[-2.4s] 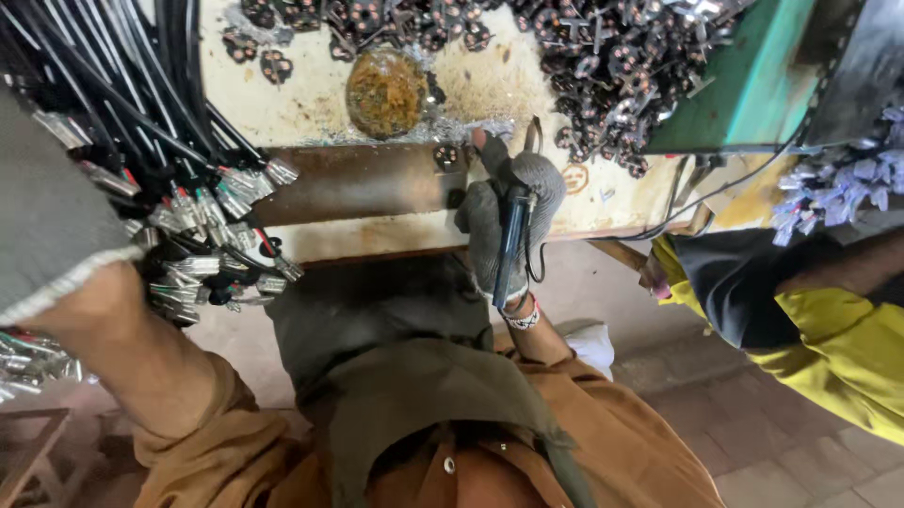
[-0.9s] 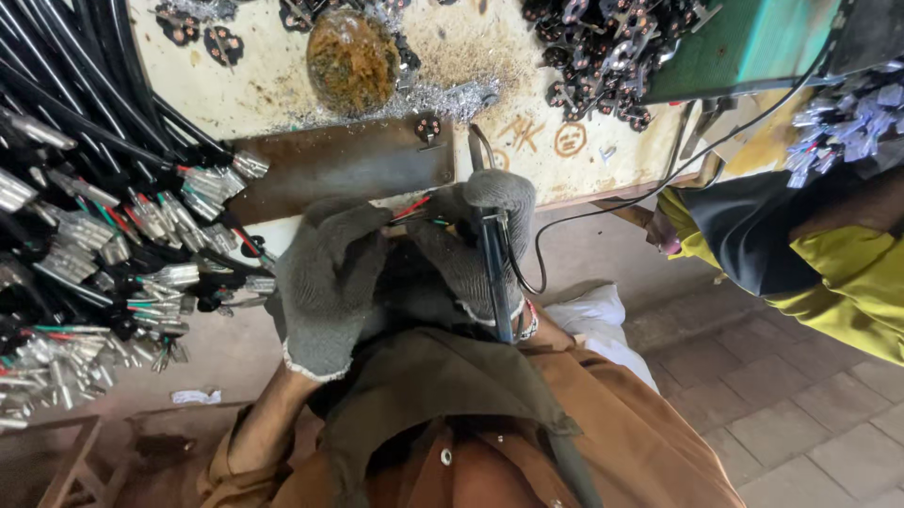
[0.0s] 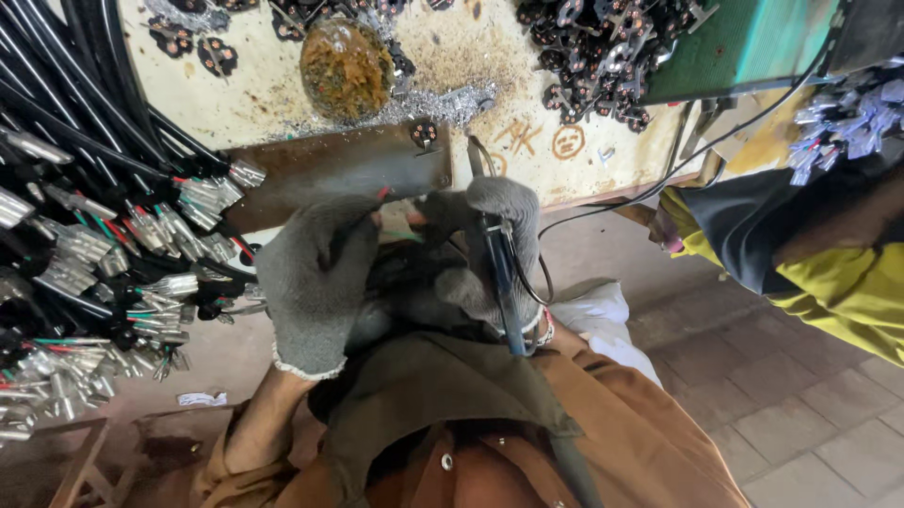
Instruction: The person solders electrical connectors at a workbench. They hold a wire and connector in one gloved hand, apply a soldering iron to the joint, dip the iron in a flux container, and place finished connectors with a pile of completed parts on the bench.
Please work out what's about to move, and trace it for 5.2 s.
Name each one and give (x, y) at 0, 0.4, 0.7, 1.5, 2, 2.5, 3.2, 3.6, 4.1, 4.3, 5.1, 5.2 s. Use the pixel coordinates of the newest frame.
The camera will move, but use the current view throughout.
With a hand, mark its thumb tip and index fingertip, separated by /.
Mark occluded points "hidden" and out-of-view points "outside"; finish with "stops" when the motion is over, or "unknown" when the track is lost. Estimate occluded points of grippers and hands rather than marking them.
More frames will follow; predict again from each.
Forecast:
soldering iron with blue handle: (496, 246) (503, 242) (516, 220) (484, 218) (476, 243) (463, 256) (465, 248) (463, 244) (512, 232) (572, 234) (438, 222) (450, 216)
black cable with red and green wires: (373, 212) (402, 237) (340, 201) (369, 193) (378, 188) (378, 188) (379, 184) (379, 185) (381, 190) hidden hidden hidden
round black connector with copper contacts: (424, 134) (424, 134) (424, 134) (400, 166) (402, 169) (400, 172) (399, 167) (402, 169) (403, 169) (398, 169) (392, 174) (392, 175)
left hand: (370, 227)/(370, 205) (406, 244)/(403, 232) (355, 198)/(349, 191) (381, 195)/(376, 182) (388, 190)/(385, 179) (411, 215)/(396, 189) (405, 203)/(395, 186) (403, 198)/(395, 185) (401, 186)/(390, 186) (395, 190)/(387, 186) (394, 207)/(377, 198) (394, 202)/(380, 190)
right hand: (430, 252)/(434, 215) (434, 232)/(462, 203) (449, 190)/(464, 169) (429, 229)/(451, 198) (451, 227)/(456, 213) (432, 260)/(438, 229) (433, 245)/(438, 216) (430, 244)/(438, 218) (491, 226)/(480, 220) (506, 213)/(508, 209) (418, 198)/(421, 170) (412, 190)/(432, 162)

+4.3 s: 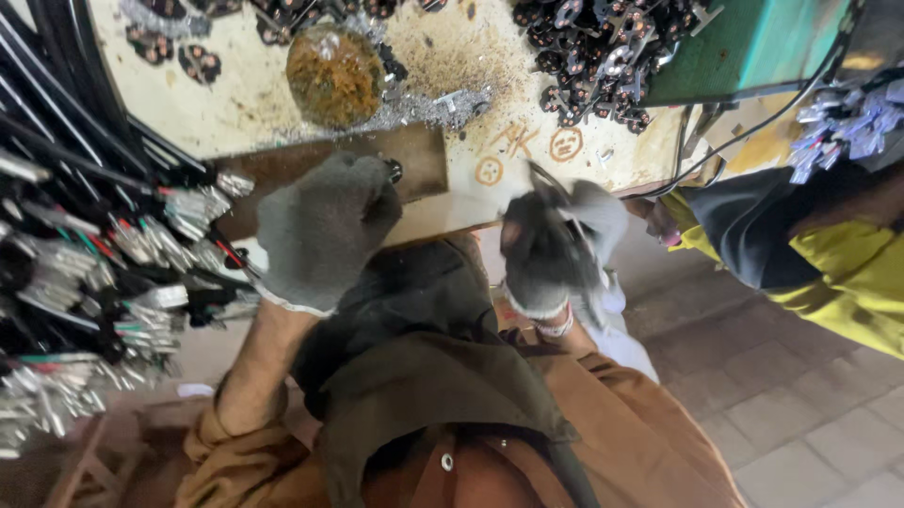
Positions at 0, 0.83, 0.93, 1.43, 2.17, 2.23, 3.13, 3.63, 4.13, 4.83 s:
soldering iron with blue handle: (569, 233) (433, 225) (444, 218) (424, 260) (479, 248) (481, 228) (475, 218) (515, 228) (493, 234) (453, 225)
black cable with red and green wires: hidden hidden hidden (366, 200) (375, 221) (371, 217) (380, 207) (315, 175) (335, 195) (386, 206)
round black connector with copper contacts: (391, 171) (385, 176) (384, 176) (380, 179) (384, 188) (370, 181) (382, 178) (300, 141) (334, 173) (401, 173)
left hand: (388, 191)/(380, 188) (388, 209)/(370, 200) (387, 204)/(372, 192) (385, 197)/(364, 197) (372, 232)/(374, 219) (370, 230)/(372, 214) (382, 218)/(380, 204) (337, 179)/(328, 176) (343, 195)/(339, 188) (376, 217)/(390, 188)
right hand: (502, 211)/(504, 206) (412, 199)/(414, 172) (406, 191)/(425, 164) (412, 236)/(405, 226) (419, 223)/(422, 198) (413, 233)/(416, 196) (405, 209)/(408, 193) (476, 210)/(488, 187) (433, 194)/(437, 177) (401, 206)/(429, 181)

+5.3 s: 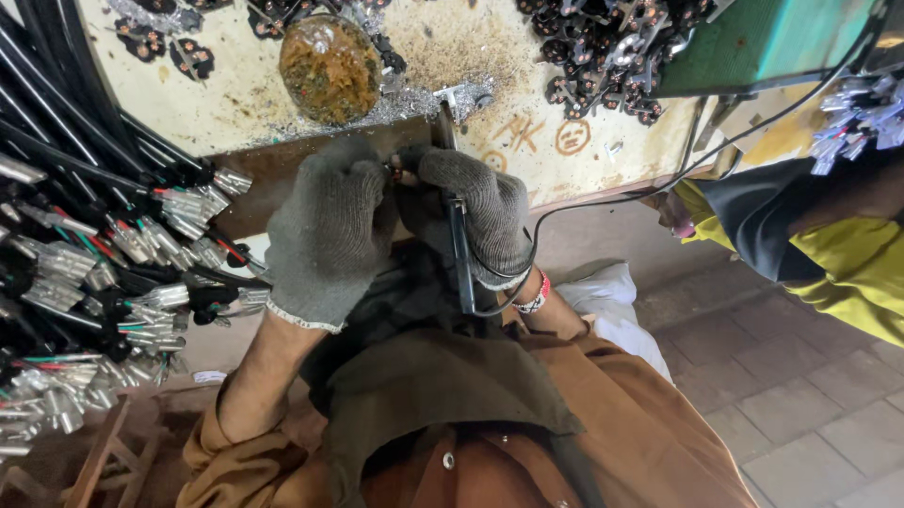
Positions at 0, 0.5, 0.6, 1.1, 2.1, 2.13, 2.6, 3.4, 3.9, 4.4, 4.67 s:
soldering iron with blue handle: (456, 212) (479, 221) (486, 249) (453, 257) (455, 253) (456, 251) (465, 254) (539, 196) (518, 225) (467, 211) (437, 225)
black cable with red and green wires: (379, 190) (379, 189) (380, 188) (380, 187) hidden hidden hidden (348, 186) stops
round black connector with copper contacts: (394, 169) (392, 173) (391, 172) (395, 173) (393, 172) (393, 171) (400, 181) (360, 174) stops
round black connector with copper contacts: hidden hidden hidden hidden hidden hidden hidden hidden (425, 153) (423, 158) (415, 139)
left hand: (384, 197)/(377, 179) (386, 193)/(379, 182) (387, 190)/(379, 181) (393, 202)/(385, 186) (397, 207)/(386, 185) (399, 207)/(386, 185) (395, 206)/(387, 188) (356, 197)/(347, 184) (363, 194)/(346, 186) (359, 190)/(345, 187) (365, 186)/(347, 184)
right hand: (405, 198)/(427, 171) (423, 208)/(439, 182) (442, 226)/(443, 205) (421, 260)/(430, 230) (426, 250)/(430, 223) (425, 251)/(432, 221) (426, 249)/(434, 229) (488, 124)/(505, 103) (460, 175)/(481, 151) (438, 186)/(437, 161) (426, 200)/(432, 165)

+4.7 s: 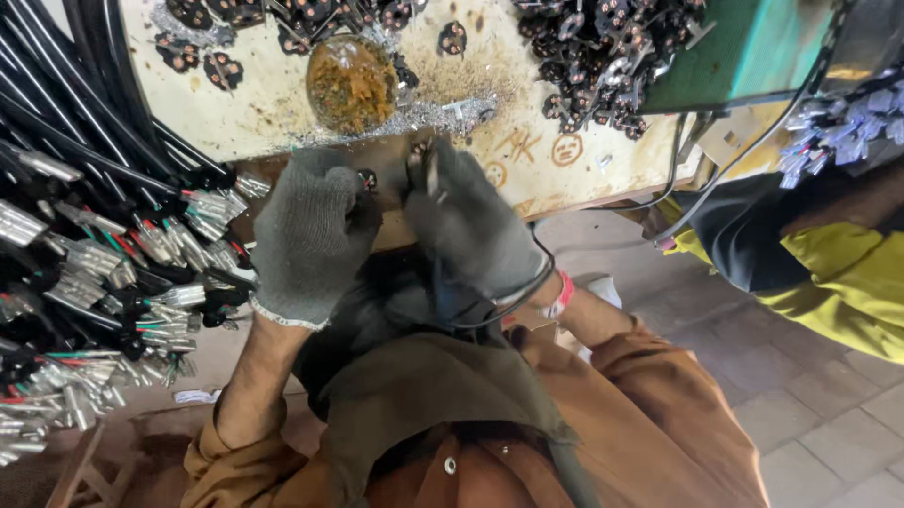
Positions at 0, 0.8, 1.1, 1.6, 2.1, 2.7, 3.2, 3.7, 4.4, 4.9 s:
soldering iron with blue handle: (438, 233) (499, 223) (456, 222) (452, 214) (523, 187) (499, 191) (491, 236) (507, 254) (462, 253) (494, 237)
black cable with red and green wires: hidden hidden hidden hidden hidden hidden (309, 233) (381, 241) (360, 235) (395, 245)
round black connector with copper contacts: (367, 181) (402, 198) (403, 196) (404, 191) hidden hidden hidden hidden hidden hidden
left hand: (369, 195)/(353, 193) (401, 218)/(392, 208) (405, 224)/(391, 209) (357, 235)/(351, 201) (483, 37)/outside (25, 130)/outside (401, 228)/(395, 180) (372, 255)/(368, 250) (364, 241)/(368, 227) (397, 260)/(396, 244)
right hand: (427, 210)/(434, 176) (457, 212)/(467, 204) (421, 202)/(427, 182) (416, 198)/(431, 174) (477, 165)/(485, 157) (459, 158)/(485, 135) (433, 218)/(434, 209) (425, 227)/(405, 220) (404, 240)/(424, 210) (422, 255)/(432, 218)

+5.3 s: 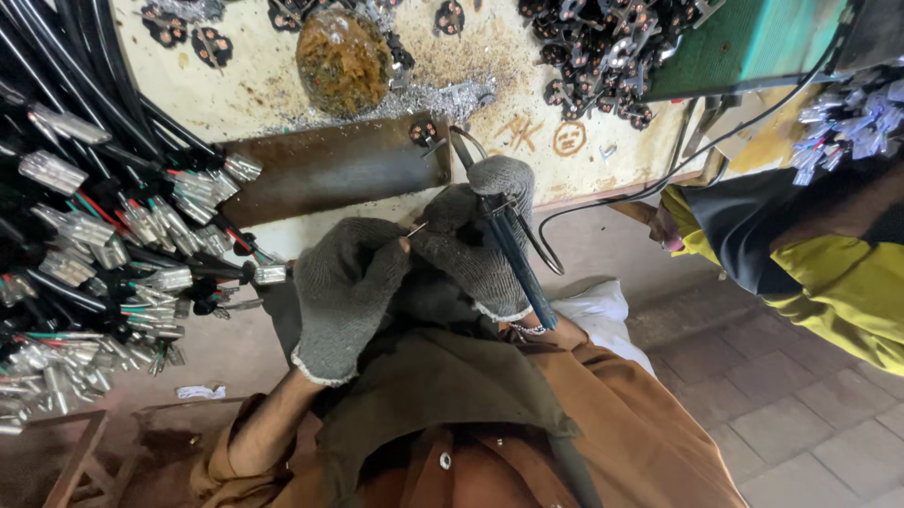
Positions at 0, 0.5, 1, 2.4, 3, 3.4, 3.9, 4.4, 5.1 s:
soldering iron with blue handle: (501, 229) (477, 200) (510, 223) (479, 239) (478, 238) (482, 238) (471, 242) stops
black cable with red and green wires: (398, 240) (301, 139) (350, 200) (372, 194) (373, 192) stops
round black connector with copper contacts: (424, 134) (421, 138) (436, 164) (393, 167) stops
left hand: (403, 245)/(396, 244) (330, 123)/(312, 118) (354, 187)/(345, 178) (380, 184)/(371, 179) (383, 181)/(374, 170) (388, 189)/(376, 175) (391, 187)/(377, 176) (398, 180)/(385, 168) (401, 176)/(385, 167)
right hand: (421, 244)/(444, 225) (419, 165)/(450, 158) (464, 172)/(491, 160) (452, 219)/(452, 204) (451, 216)/(450, 199) (456, 222)/(458, 202) (432, 236)/(442, 209) (432, 230)/(438, 205) (437, 226)/(445, 203)

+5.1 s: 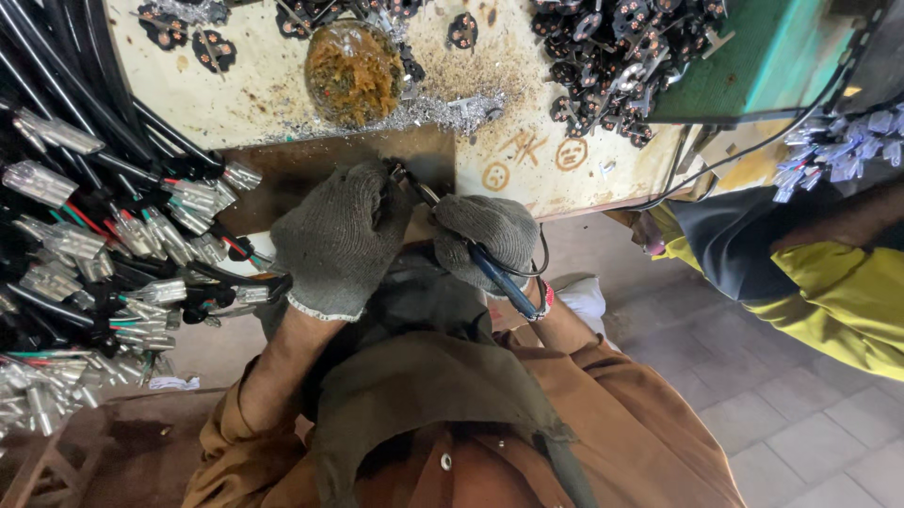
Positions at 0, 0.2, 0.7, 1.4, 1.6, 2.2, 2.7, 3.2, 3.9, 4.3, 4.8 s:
soldering iron with blue handle: (466, 244) (468, 244) (473, 236) (470, 245) (462, 249) (471, 248) (526, 264) (540, 266) (494, 210) (466, 235) (473, 241)
black cable with red and green wires: (379, 195) (380, 196) (382, 196) (382, 197) (382, 202) (379, 202) (363, 216) (377, 212) (371, 202) (373, 210) (365, 208)
round black connector with copper contacts: (395, 172) (397, 172) (399, 171) (395, 172) (394, 177) (394, 180) (378, 192) (393, 187) (383, 179) (388, 185) (378, 163)
left hand: (401, 181)/(385, 171) (398, 187)/(383, 176) (399, 188)/(387, 187) (404, 194)/(386, 188) (403, 195)/(387, 194) (394, 191)/(383, 190) (378, 203)/(370, 199) (389, 204)/(380, 202) (386, 198)/(369, 187) (373, 203)/(374, 200) (370, 222)/(370, 204)
right hand: (434, 231)/(444, 209) (439, 236)/(446, 207) (443, 234)/(450, 208) (438, 234)/(440, 217) (433, 217)/(443, 212) (439, 232)/(445, 217) (483, 269)/(478, 238) (493, 233)/(491, 227) (419, 181)/(451, 165) (401, 223)/(416, 200) (405, 223)/(427, 211)

